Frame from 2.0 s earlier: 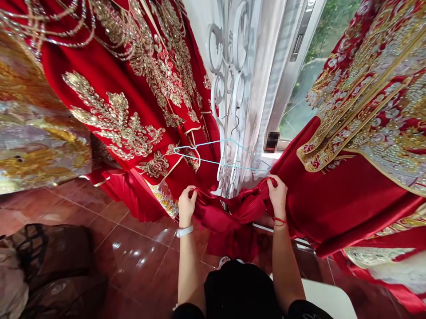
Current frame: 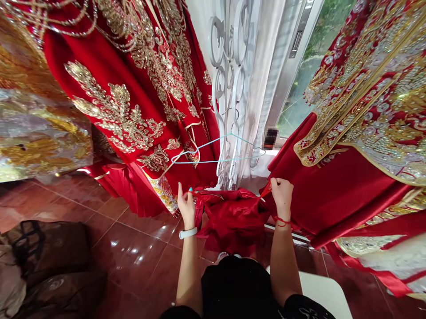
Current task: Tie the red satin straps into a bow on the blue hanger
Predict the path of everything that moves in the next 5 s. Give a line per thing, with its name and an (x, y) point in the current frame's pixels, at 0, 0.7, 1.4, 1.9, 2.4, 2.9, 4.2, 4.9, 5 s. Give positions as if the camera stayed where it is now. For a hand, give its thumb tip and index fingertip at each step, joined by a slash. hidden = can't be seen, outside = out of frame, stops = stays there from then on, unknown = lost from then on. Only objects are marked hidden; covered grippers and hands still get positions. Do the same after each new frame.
red satin dress with straps: (232, 220) (223, 216) (228, 212) (233, 212) (237, 213) (239, 212) (234, 206) stops
light blue wire hanger: (226, 149) (235, 146) (235, 151) stops
left hand: (191, 189)/(181, 183) (192, 184)/(167, 175) (196, 171)/(170, 147) (211, 168)/(211, 166) (208, 162)/(203, 168) (208, 164)/(201, 170) (212, 208)/(207, 215) (193, 192)/(196, 199) (193, 192)/(197, 198)
right hand: (274, 181)/(273, 190) (239, 156)/(238, 162) (244, 160)/(243, 161) (245, 162)/(245, 163) (278, 166)/(274, 163) unknown

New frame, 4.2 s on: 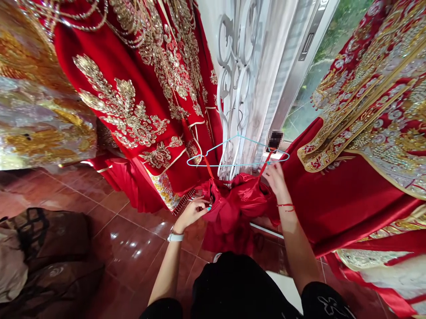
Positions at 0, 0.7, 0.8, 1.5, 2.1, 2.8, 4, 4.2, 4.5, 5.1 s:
red satin dress with straps: (233, 208) (231, 210) (231, 210) (229, 212) (225, 207) (228, 207) (233, 207) (233, 206) (236, 203) (242, 201)
left hand: (210, 208)/(205, 215) (192, 191)/(195, 198) (193, 191)/(196, 198) (193, 186)/(190, 179) (195, 166)/(193, 159) (204, 168)/(199, 165) (208, 159)/(210, 158) stops
right hand: (268, 163)/(269, 160) (254, 165)/(263, 163) (256, 166)/(266, 165) (235, 163)/(232, 165) (235, 167)/(231, 166) (234, 167)/(231, 166) (262, 195)/(263, 195) (272, 189)/(272, 189) (288, 173)/(294, 171) (294, 154)/(303, 150)

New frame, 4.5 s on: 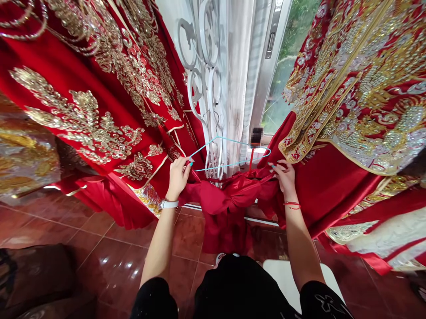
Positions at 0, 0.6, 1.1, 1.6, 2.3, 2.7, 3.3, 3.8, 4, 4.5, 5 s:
left hand: (191, 164)/(193, 162) (194, 165)/(197, 163) (194, 165)/(196, 163) (185, 190)/(183, 183) (168, 180)/(169, 186) (171, 172)/(173, 172) (175, 171)/(174, 171) (184, 152)/(181, 148) (187, 164)/(188, 162) (189, 168)/(191, 171) (194, 163)/(199, 167)
right hand: (273, 167)/(278, 164) (275, 148)/(282, 143) (259, 154)/(260, 149) (246, 156)/(245, 142) (232, 159)/(228, 139) (204, 176)/(198, 165) (187, 170)/(185, 169) (192, 171)/(189, 172) (191, 172)/(189, 174) (194, 174)/(191, 174) (195, 174)/(192, 177)

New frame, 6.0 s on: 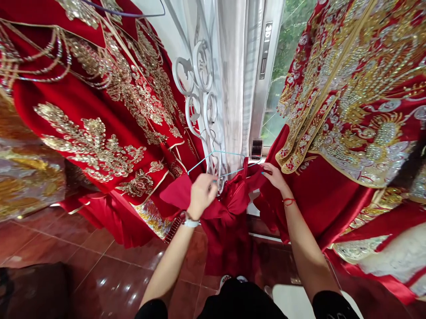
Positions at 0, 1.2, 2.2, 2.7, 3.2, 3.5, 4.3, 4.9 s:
red satin dress with straps: (228, 213) (237, 208) (222, 214) (222, 214) (222, 214) (220, 215) (222, 216) (224, 213)
left hand: (214, 180)/(218, 176) (247, 172)/(250, 169) (223, 248)/(228, 244) unknown
right hand: (262, 173)/(260, 167) (256, 161)/(250, 160) (243, 172)/(245, 161) (270, 239)/(265, 228) (263, 213)/(265, 200) (241, 169)/(254, 156) (251, 166)/(248, 160) (255, 163)/(254, 159)

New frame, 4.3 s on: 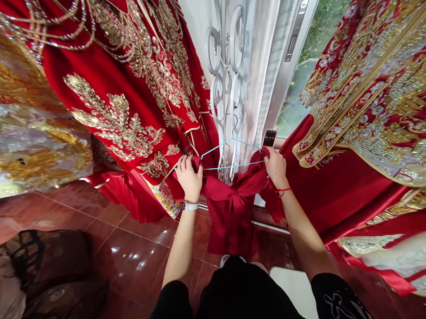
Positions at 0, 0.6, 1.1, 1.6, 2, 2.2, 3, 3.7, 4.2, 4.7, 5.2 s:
red satin dress with straps: (232, 202) (234, 200) (232, 196) (233, 198) (233, 199) (234, 199) (229, 211) (233, 223) (228, 220) stops
left hand: (199, 166)/(193, 156) (195, 162)/(192, 159) (182, 159)/(182, 159) (178, 166)/(179, 161) (175, 169)/(178, 164) (176, 169)/(181, 164) (182, 184)/(185, 181) (192, 195)/(196, 199) (199, 201)/(199, 190) (198, 198)/(198, 191) (191, 186)/(193, 178)
right hand: (267, 157)/(264, 149) (272, 154)/(270, 149) (276, 154)/(270, 148) (278, 158)/(270, 148) (277, 155)/(271, 152) (276, 151)/(274, 153) (274, 169)/(271, 172) (264, 177)/(263, 184) (243, 175)/(243, 172) (241, 164)/(242, 162) (245, 167)/(245, 165)

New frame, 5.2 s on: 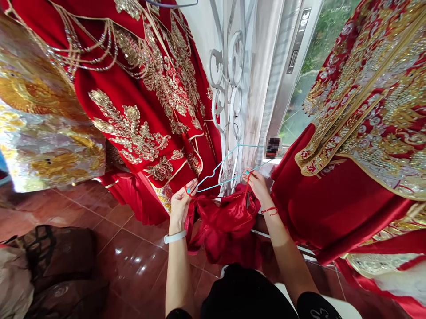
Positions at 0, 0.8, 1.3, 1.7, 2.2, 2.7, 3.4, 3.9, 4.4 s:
red satin dress with straps: (226, 223) (231, 219) (232, 218) (239, 217) (243, 215) (241, 213) (236, 213) (234, 217) (235, 217)
left hand: (192, 190)/(194, 183) (213, 176)/(211, 179) (213, 174)/(215, 174) (209, 172)/(210, 173) (207, 174)/(209, 175) (209, 174)/(209, 176) (204, 203)/(203, 196) (199, 215)/(195, 215) (194, 199)/(201, 200)
right hand: (245, 173)/(246, 172) (244, 175)/(245, 174) (246, 174)/(246, 173) (280, 174)/(279, 173) (286, 160)/(286, 165) (270, 162)/(271, 161) (260, 182)/(253, 171) (238, 182)/(236, 175) (237, 184)/(236, 180)

